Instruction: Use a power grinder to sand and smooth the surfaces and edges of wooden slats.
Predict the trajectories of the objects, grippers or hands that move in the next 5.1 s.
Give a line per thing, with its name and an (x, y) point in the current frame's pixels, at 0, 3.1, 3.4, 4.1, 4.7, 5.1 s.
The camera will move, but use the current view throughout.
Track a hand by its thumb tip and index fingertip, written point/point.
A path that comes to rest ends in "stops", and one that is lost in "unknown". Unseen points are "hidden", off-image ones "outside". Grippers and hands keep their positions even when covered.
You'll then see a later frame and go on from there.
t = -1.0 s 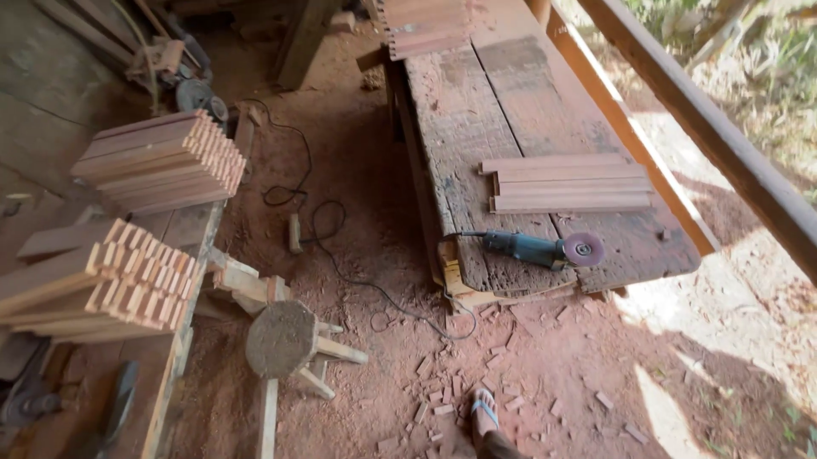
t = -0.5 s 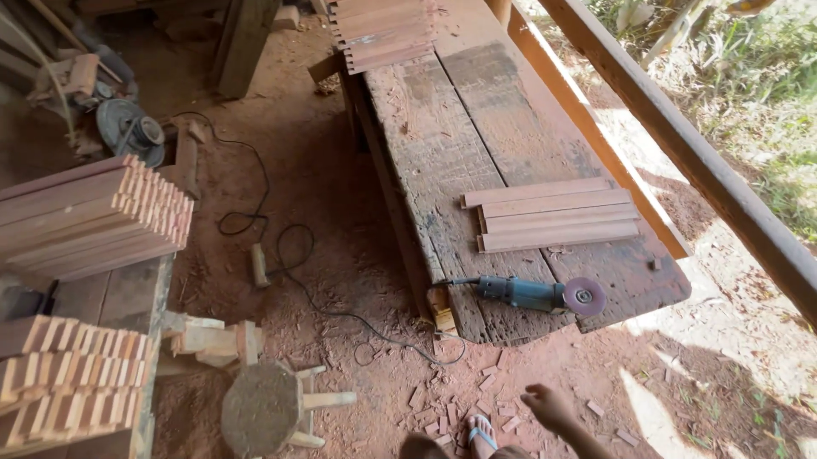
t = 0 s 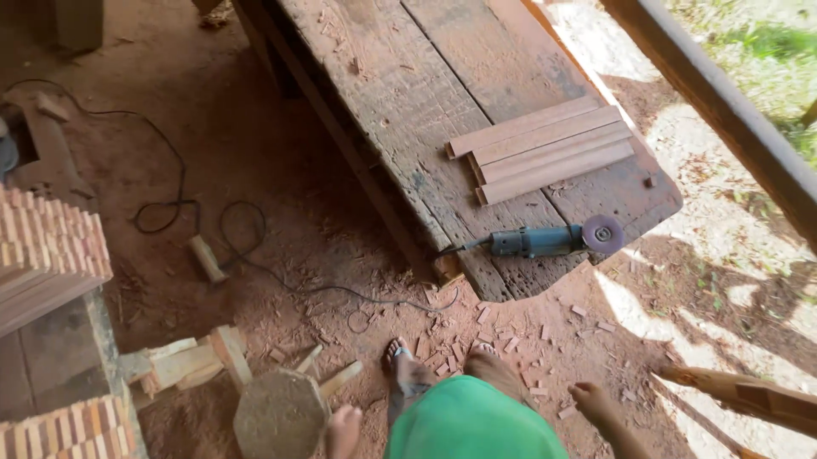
blue angle grinder with sanding disc: (551, 240) (551, 240) (551, 240) (551, 240) (575, 295) (570, 274)
right hand: (569, 386)/(568, 388) (534, 239)/(533, 238) (525, 237)/(525, 235) (603, 384)/(607, 394) (550, 271)/(578, 309) (538, 276)/(579, 288)

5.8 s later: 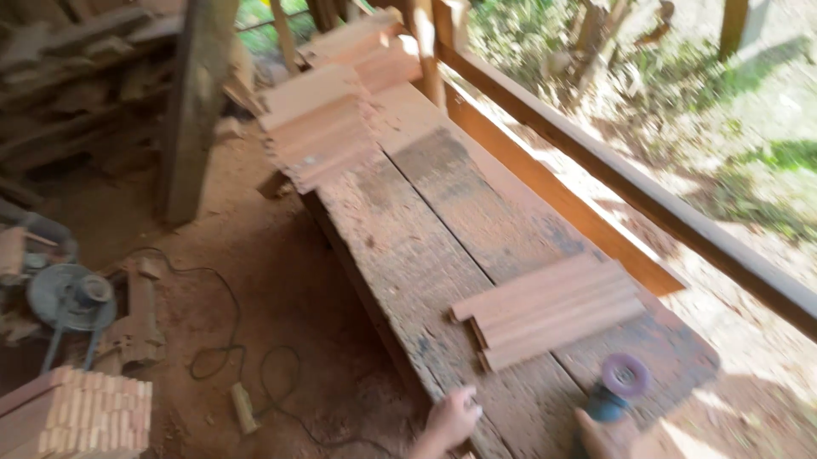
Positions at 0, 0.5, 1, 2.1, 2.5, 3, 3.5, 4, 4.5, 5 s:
blue angle grinder with sanding disc: (610, 400) (636, 376) (651, 380) (736, 403) (720, 415) (674, 393) (680, 390) (651, 373) (642, 356) (598, 341)
reddish wooden slat: (566, 334) (584, 300) (581, 359) (536, 350) (536, 350) (536, 350) (527, 333) (542, 361) (540, 367) (536, 362)
left hand: (472, 408)/(471, 390) (509, 340)/(490, 320) (507, 411)/(494, 414) outside/(648, 428) outside/(631, 456) outside (500, 361)/(495, 339) (484, 381)/(496, 356) (473, 393)/(480, 373) (474, 386)/(484, 370)
right hand: (581, 409)/(600, 411) (587, 377)/(616, 381) (597, 382)/(625, 384) (699, 397)/(665, 361) (762, 418)/(704, 357) (757, 420)/(712, 353) (706, 409)/(715, 391) (655, 405)/(680, 394) (632, 378)/(668, 385) (597, 374)/(634, 374)

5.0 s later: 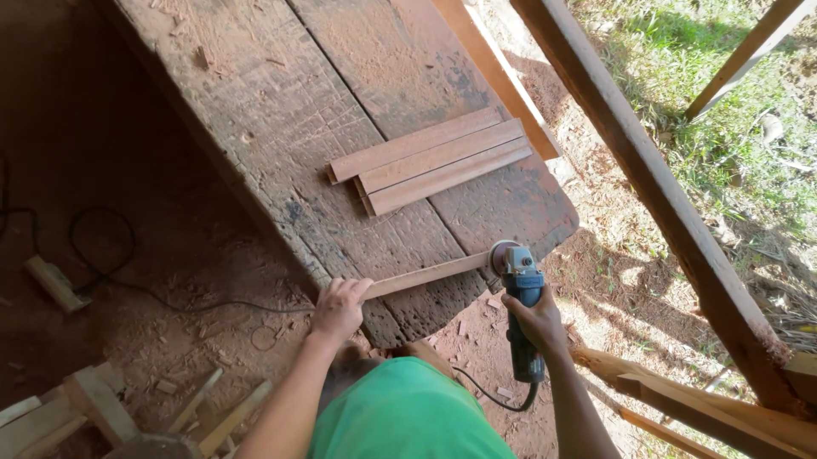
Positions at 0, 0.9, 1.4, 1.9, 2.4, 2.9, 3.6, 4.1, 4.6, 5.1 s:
blue angle grinder with sanding disc: (523, 306) (417, 321) (515, 307) (574, 305) (546, 300) (492, 304) (409, 314) (438, 307) (392, 313) (390, 314)
reddish wooden slat: (425, 275) (435, 269) (425, 276) (437, 272) (436, 270) (435, 265) (430, 259) (427, 256) stops
left hand: (358, 300)/(370, 283) (357, 297)/(362, 276) (356, 299)/(365, 286) (357, 305)/(357, 282) (365, 300)/(366, 281) (366, 296)/(366, 279) (364, 292)/(360, 277) (360, 289)/(353, 273) stops
right hand: (488, 298)/(518, 293) (389, 334)/(417, 296) (483, 299)/(511, 290) (549, 282)/(568, 292) (516, 285)/(542, 287) (458, 297)/(488, 286) (374, 321)/(408, 296) (400, 304)/(435, 295) (359, 322)/(391, 302) (355, 323)/(388, 299)

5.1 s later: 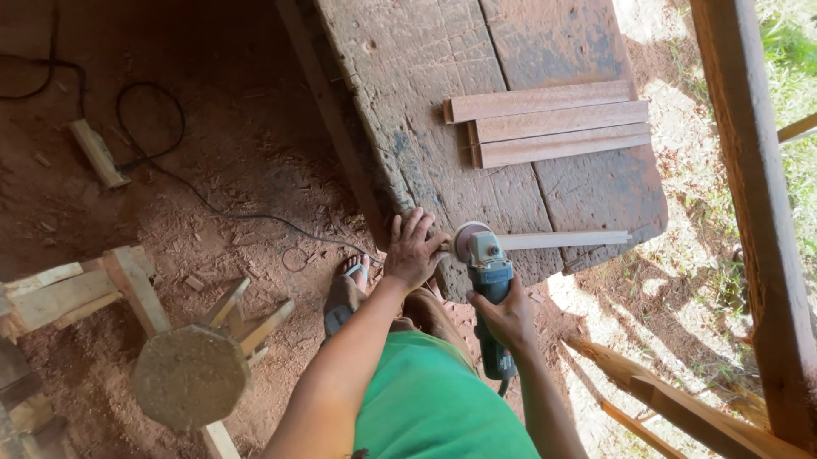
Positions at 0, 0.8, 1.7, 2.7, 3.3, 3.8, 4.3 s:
blue angle grinder with sanding disc: (492, 296) (543, 299) (479, 300) (614, 310) (658, 344) (599, 377) (597, 390)
reddish wooden slat: (534, 241) (536, 243) (540, 242) (517, 256) (541, 257) (559, 247) (544, 254)
left hand: (447, 252)/(445, 236) (447, 255)/(444, 237) (444, 250)/(445, 237) (451, 267)/(448, 248) (466, 275)/(463, 241) (507, 249)/(513, 229) (503, 267)/(514, 236)
right hand: (457, 295)/(487, 279) (512, 288)/(539, 284) (453, 303)/(486, 270) (600, 300)/(626, 284) (659, 327)/(666, 328) (595, 360)/(605, 364) (594, 372)/(607, 374)

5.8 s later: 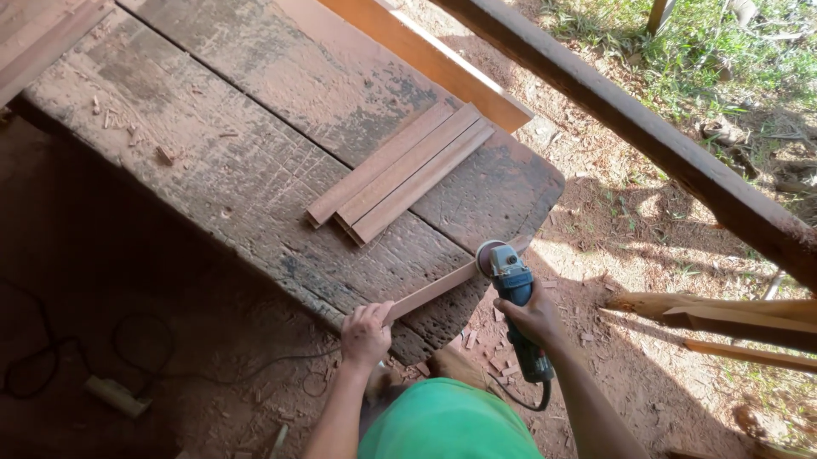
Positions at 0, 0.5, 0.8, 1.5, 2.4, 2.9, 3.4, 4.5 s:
blue angle grinder with sanding disc: (518, 306) (461, 331) (448, 338) (547, 291) (565, 267) (566, 265) (510, 293) (565, 271)
right hand: (483, 304)/(512, 288) (428, 340)/(453, 303) (415, 351)/(439, 307) (516, 289)/(542, 274) (530, 261)/(558, 256) (530, 258)/(556, 250) (481, 302)/(498, 271) (545, 265)/(561, 251)

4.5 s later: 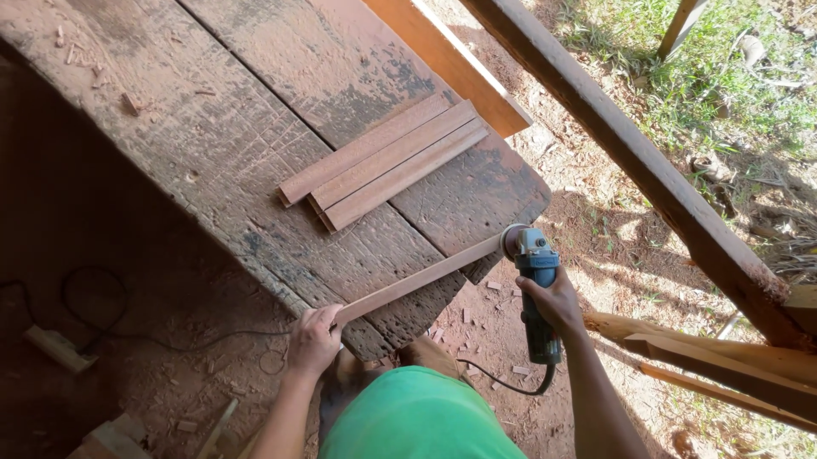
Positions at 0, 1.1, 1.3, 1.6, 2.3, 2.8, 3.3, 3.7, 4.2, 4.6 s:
blue angle grinder with sanding disc: (537, 291) (396, 329) (399, 334) (427, 319) (366, 333) (381, 329) (465, 302) (520, 316) (512, 347) (510, 317)
reddish wooden slat: (421, 278) (418, 266) (417, 268) (404, 273) (401, 259) (402, 262) (414, 264) (410, 266) (403, 271) (408, 288)
left hand: (340, 323)/(341, 306) (344, 313)/(346, 299) (346, 314)/(337, 292) (339, 316)/(327, 301) (339, 305)/(329, 293) (339, 306)/(329, 294) (345, 308)/(334, 294) (343, 298)/(344, 296) (328, 298)/(334, 285) (348, 321)/(336, 294)
right hand: (518, 282)/(537, 269) (360, 344)/(393, 300) (361, 345)/(392, 312) (390, 322)/(426, 306) (330, 350)/(360, 311) (344, 345)/(377, 303) (428, 302)/(461, 286) (499, 303)/(521, 296) (492, 335)/(515, 319) (492, 312)/(513, 297)

